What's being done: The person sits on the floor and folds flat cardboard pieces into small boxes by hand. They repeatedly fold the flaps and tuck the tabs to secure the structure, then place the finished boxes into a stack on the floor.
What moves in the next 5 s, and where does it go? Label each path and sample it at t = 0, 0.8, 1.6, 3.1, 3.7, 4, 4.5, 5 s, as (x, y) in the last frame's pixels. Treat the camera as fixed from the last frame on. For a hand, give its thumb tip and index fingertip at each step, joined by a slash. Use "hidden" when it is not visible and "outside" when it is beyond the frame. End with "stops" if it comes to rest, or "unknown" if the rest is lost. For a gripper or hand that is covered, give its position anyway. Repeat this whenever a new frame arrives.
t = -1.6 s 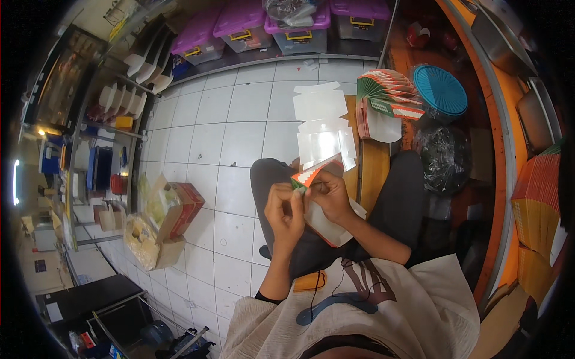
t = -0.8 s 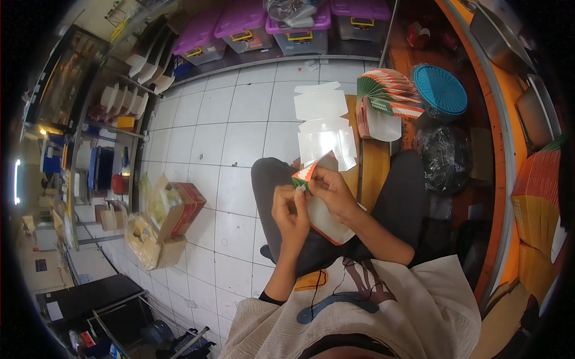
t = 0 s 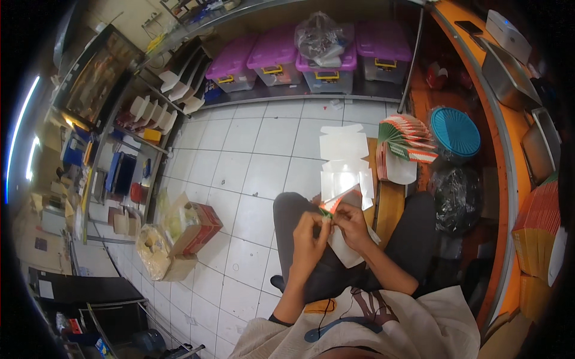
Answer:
orange, green and white cardboard box: (344, 224) (334, 220) (340, 231) (338, 231) (339, 230) (335, 250) (359, 252) (433, 203)
left hand: (325, 220)/(323, 223) (325, 223)/(321, 225) (327, 217)/(327, 222) (334, 231)/(328, 230) (343, 251)/(334, 219) (330, 241)/(326, 222) (330, 227)/(332, 228) (401, 159)/(392, 113)
right hand: (331, 213)/(326, 210) (332, 210)/(331, 210) (333, 217)/(334, 212) (340, 230)/(329, 224) (336, 242)/(331, 227) (326, 241)/(324, 232) (356, 225)/(360, 222) (424, 188)/(429, 183)

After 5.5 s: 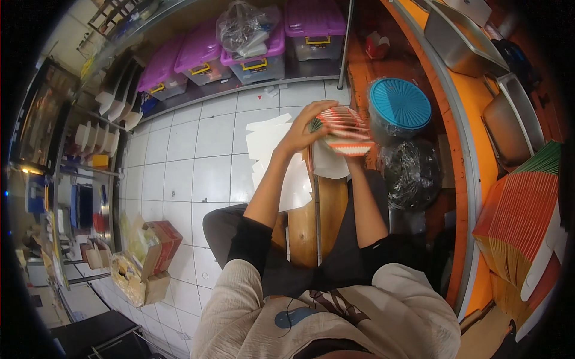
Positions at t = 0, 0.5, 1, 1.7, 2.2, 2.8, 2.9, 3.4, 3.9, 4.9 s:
orange, green and white cardboard box: (272, 158) (280, 163) (276, 174) (228, 177) (243, 177) (230, 184) (220, 211) (216, 208) (212, 218) (176, 235)
left hand: (333, 136)/(331, 102) (276, 182)/(249, 177) (264, 186)/(268, 184) (250, 222)/(230, 220) (251, 234)/(244, 222) (231, 226)/(234, 220) (234, 229)/(234, 225) (253, 235)/(258, 232) (255, 241)/(257, 236) (243, 250)/(221, 240)
right hand: (343, 130)/(351, 123) (349, 155)/(360, 142) (315, 191)/(328, 179) (260, 213)/(264, 202) (257, 207)/(253, 203) (257, 220)/(252, 215) (255, 222)/(247, 214) (255, 219)/(252, 209) (246, 233)/(233, 209) (234, 232)/(236, 231)

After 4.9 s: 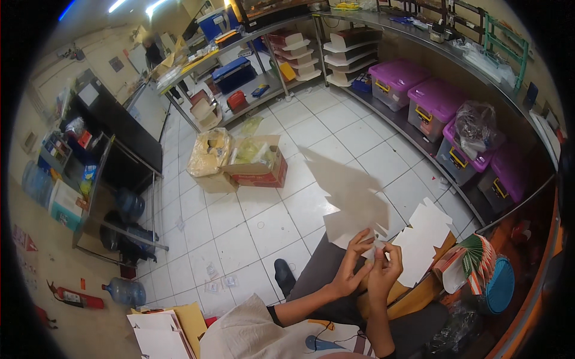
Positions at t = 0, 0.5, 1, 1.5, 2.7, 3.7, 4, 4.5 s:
orange, green and white cardboard box: (353, 202) (330, 224) (345, 238) (337, 245) (362, 224) (395, 232) (402, 259) (388, 221)
left hand: (371, 264)/(371, 243) (356, 244)/(353, 236) (369, 257)/(368, 244) (364, 262)/(365, 246) (370, 262)/(376, 252) (362, 253)/(365, 240) (366, 265)/(371, 252) (360, 250)/(358, 247)
right hand: (381, 248)/(380, 248) (374, 260)/(374, 259) (387, 253)/(388, 261) (383, 255)/(385, 265) (383, 257)/(384, 260) (384, 257)/(387, 250) (380, 260)/(386, 254) (371, 254)/(371, 254)

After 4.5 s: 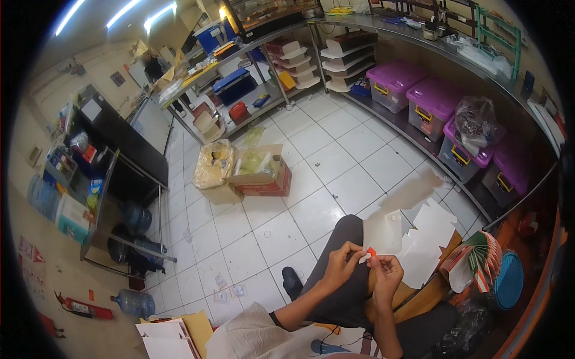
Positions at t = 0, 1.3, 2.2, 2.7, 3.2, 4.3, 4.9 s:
orange, green and white cardboard box: (391, 224) (396, 232) (385, 245) (403, 232) (404, 260) (396, 262) (391, 264)
left hand: (364, 255)/(362, 251) (369, 256)/(366, 258) (362, 250)/(364, 226) (375, 277)/(371, 257) (366, 268)/(369, 260) (363, 253)/(364, 254) (366, 257)/(366, 257)
right hand: (375, 257)/(375, 258) (373, 257)/(374, 254) (367, 258)/(373, 252) (384, 253)/(389, 250) (389, 251)/(388, 253) (369, 256)/(371, 258) (372, 259)/(373, 253)

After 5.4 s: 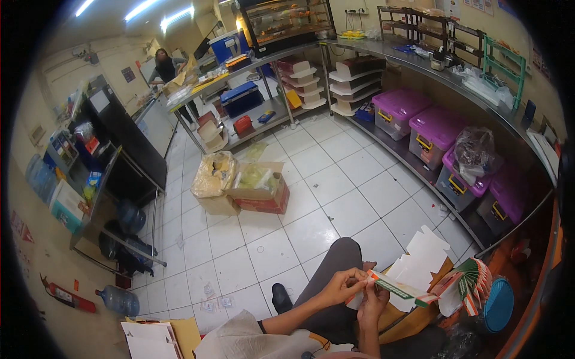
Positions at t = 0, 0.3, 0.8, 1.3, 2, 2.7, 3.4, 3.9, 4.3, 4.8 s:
orange, green and white cardboard box: (389, 290) (391, 295) (393, 289) (372, 294) (378, 302) (365, 302) (371, 302) (361, 303) (360, 299) (359, 299)
left hand: (366, 283)/(366, 283) (367, 290)/(364, 287) (369, 291)/(365, 281) (355, 291)/(361, 276) (366, 304)/(364, 283) (354, 273)/(358, 267) (363, 267)/(362, 267) (368, 282)/(365, 284) stops
right hand: (372, 282)/(376, 276) (373, 285)/(376, 279) (366, 286)/(368, 278) (407, 287)/(414, 278) (400, 287)/(401, 288) (349, 299)/(355, 297) (385, 283)/(390, 291) (384, 282)/(385, 288) (382, 282)/(383, 288) (377, 283)/(379, 289)

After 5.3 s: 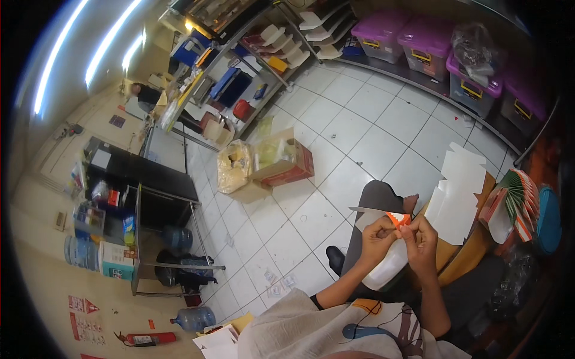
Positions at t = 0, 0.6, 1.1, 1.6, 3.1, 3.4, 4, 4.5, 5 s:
orange, green and white cardboard box: (388, 247) (381, 225) (384, 260) (379, 278) (426, 235) (413, 242) (413, 241) (413, 243) (408, 250)
left hand: (399, 231)/(398, 228) (403, 238)/(407, 225) (384, 235)/(394, 215) (396, 245)/(400, 243) (412, 216)/(414, 213) (412, 215)/(412, 214) (414, 217)/(415, 218) (415, 222)/(413, 223) (409, 225)/(408, 215)
right hand: (405, 225)/(408, 233) (403, 236)/(416, 236) (413, 251)/(418, 237) (415, 262)/(412, 254) (424, 212)/(425, 212) (422, 214)/(423, 208) (419, 216)/(424, 205) (419, 216)/(422, 204) (415, 221)/(411, 210)

